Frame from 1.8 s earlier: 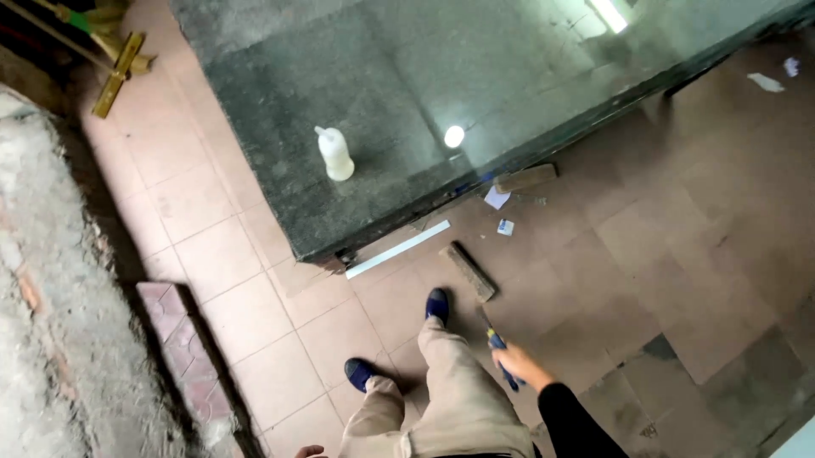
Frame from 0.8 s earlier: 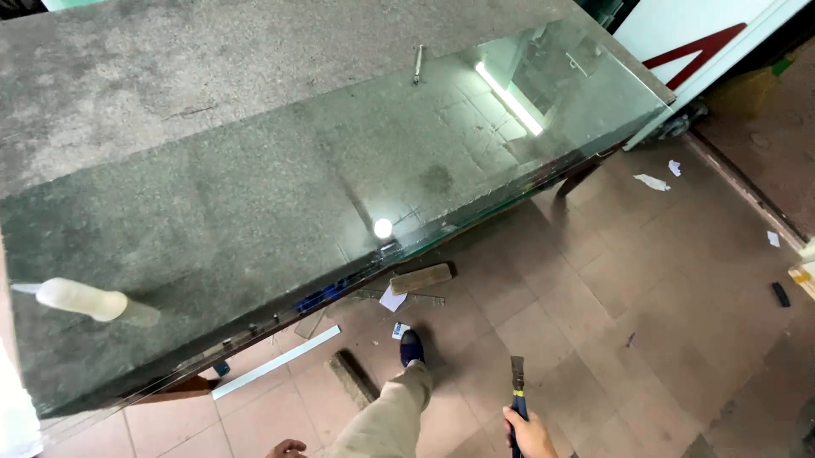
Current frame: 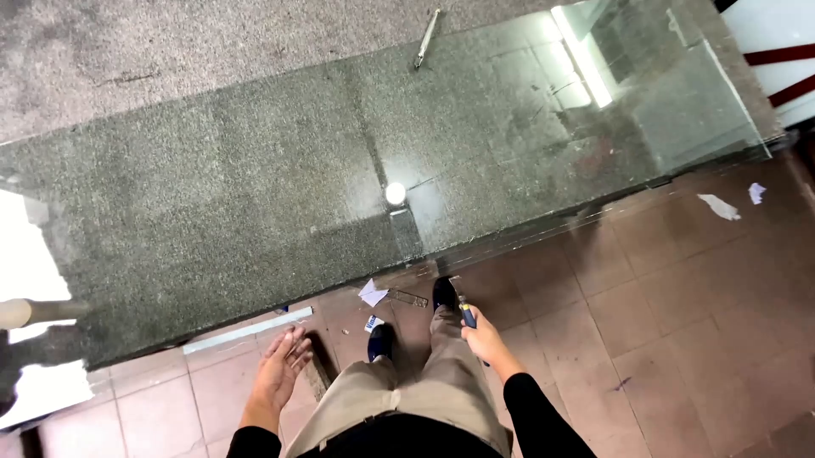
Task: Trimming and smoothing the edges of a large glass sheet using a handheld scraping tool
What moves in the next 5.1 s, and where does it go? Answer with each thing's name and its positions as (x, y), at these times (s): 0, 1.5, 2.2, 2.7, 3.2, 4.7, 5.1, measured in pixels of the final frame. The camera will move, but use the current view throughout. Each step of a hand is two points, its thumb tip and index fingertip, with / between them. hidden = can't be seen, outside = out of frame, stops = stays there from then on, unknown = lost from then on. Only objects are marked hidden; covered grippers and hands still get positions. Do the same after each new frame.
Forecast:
glass pliers with blue and yellow handles: (467, 314) (471, 294) (471, 295) (501, 288) (499, 290) (512, 282) (507, 284)
right hand: (469, 334)/(462, 321) (472, 315)/(469, 314) (471, 318)/(468, 313) (495, 308)/(496, 304) (495, 307)/(495, 304) (513, 307)/(515, 299) (508, 303)/(501, 299)

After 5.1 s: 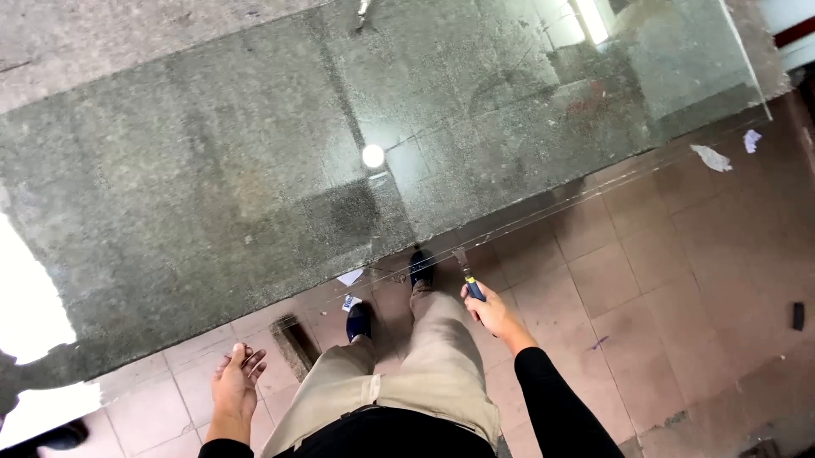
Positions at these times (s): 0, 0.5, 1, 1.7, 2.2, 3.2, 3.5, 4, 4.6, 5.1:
glass pliers with blue and yellow handles: (471, 284) (574, 248) (595, 231) (590, 232) (588, 232) (672, 200) stops
left hand: (241, 345)/(245, 350) (274, 340)/(280, 335) (331, 306)/(339, 306) (330, 309)/(336, 307) (334, 308)/(341, 306) (325, 313)/(332, 310) (322, 314)/(330, 312) (320, 316)/(327, 313) stops
right hand: (472, 305)/(464, 300) (574, 267)/(559, 245) (599, 254)/(582, 239) (592, 253)/(589, 249) (589, 252)/(587, 248) (669, 221)/(653, 211) (672, 217)/(669, 211) stops

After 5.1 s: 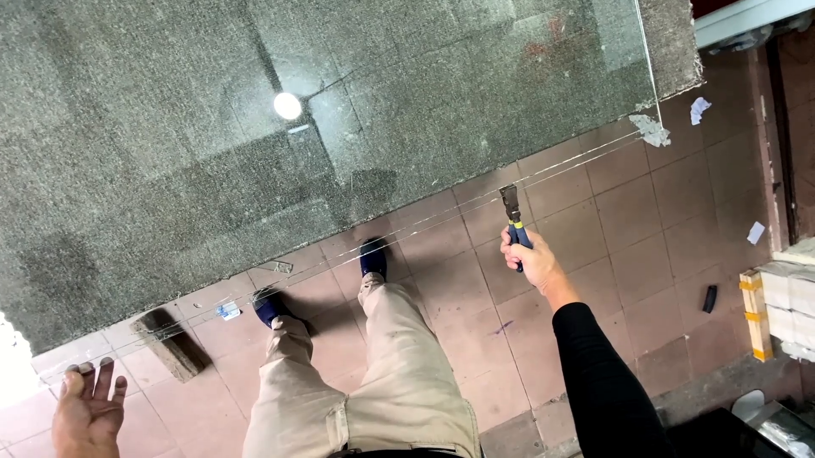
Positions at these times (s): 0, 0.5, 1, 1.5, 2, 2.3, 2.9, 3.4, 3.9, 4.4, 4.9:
glass pliers with blue and yellow handles: (516, 226) (518, 228) (524, 230) (574, 204) (576, 199) (575, 202) (569, 202) (565, 203) (495, 259) (303, 332) (324, 313)
left hand: (71, 371)/(79, 370) (75, 370)/(81, 368) (58, 372)/(95, 352) (287, 331)/(305, 321) (358, 300)/(369, 292) (346, 328)/(358, 320) (355, 307)/(367, 301) (345, 316)/(356, 308) (256, 357)/(273, 346) (76, 367)/(96, 360) (81, 363)/(94, 358)
right hand: (508, 250)/(506, 245) (512, 255)/(508, 245) (517, 248)/(500, 234) (570, 223)/(551, 206) (576, 225)/(561, 216) (572, 225)/(568, 221) (565, 222)/(566, 220) (559, 223)/(559, 218) (500, 287)/(475, 260) (306, 362)/(302, 349) (319, 343)/(315, 313)

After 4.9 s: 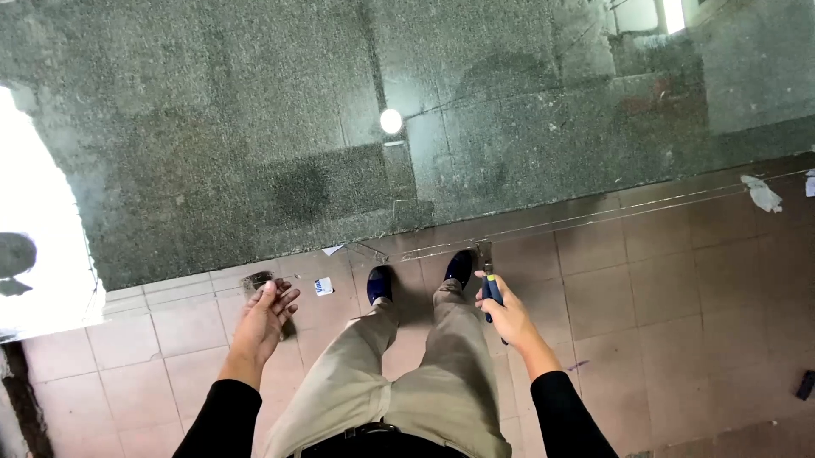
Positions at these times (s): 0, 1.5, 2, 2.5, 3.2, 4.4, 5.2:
glass pliers with blue and yellow handles: (490, 281) (475, 287) (385, 304) (386, 300) (386, 300) (343, 310) (340, 311)
right hand: (485, 306)/(478, 281) (465, 312)/(462, 294) (375, 330)/(377, 315) (379, 317)/(382, 314) (379, 325)/(380, 319) (334, 332)/(336, 325) (331, 337)/(333, 330)

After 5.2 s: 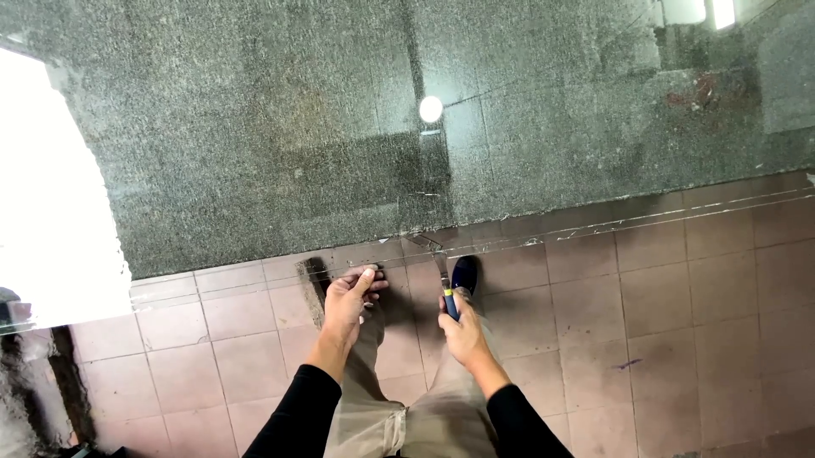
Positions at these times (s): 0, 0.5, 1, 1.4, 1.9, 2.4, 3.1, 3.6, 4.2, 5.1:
glass pliers with blue and yellow handles: (448, 294) (417, 302) (409, 301) (409, 301) (406, 304) (366, 306) (369, 306) (370, 306) (368, 307) (366, 312)
left hand: (373, 271)/(376, 268) (344, 279)/(347, 275) (328, 281)/(334, 278) (329, 280)/(335, 279) (327, 280)/(331, 279) (310, 280)/(310, 280) (316, 282)/(321, 278) (314, 284)/(321, 281) (309, 277)/(311, 286) (290, 313)/(292, 309)
right hand: (440, 320)/(441, 313) (406, 330)/(406, 309) (401, 322)/(403, 314) (401, 321)/(402, 314) (395, 331)/(393, 314) (358, 330)/(362, 324) (362, 330)/(366, 318) (361, 329)/(365, 318) (364, 333)/(363, 329) (355, 339)/(354, 318)

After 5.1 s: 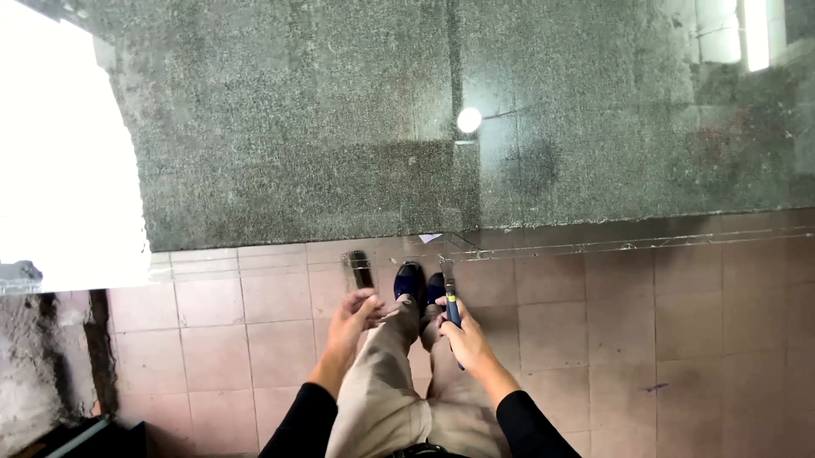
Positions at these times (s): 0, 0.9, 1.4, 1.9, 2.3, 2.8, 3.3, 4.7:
glass pliers with blue and yellow handles: (452, 303) (402, 308) (400, 301) (402, 301) (404, 302) (405, 301) (404, 300) (357, 305)
left hand: (376, 297)/(375, 294) (268, 311)/(278, 304) (251, 276)/(259, 274) stops
right hand: (442, 328)/(438, 308) (399, 336)/(391, 314) (388, 323)/(387, 309) (390, 325)/(391, 320) (390, 324)/(391, 321) (392, 322)/(393, 318) (391, 322)/(393, 319) (345, 325)/(347, 321)

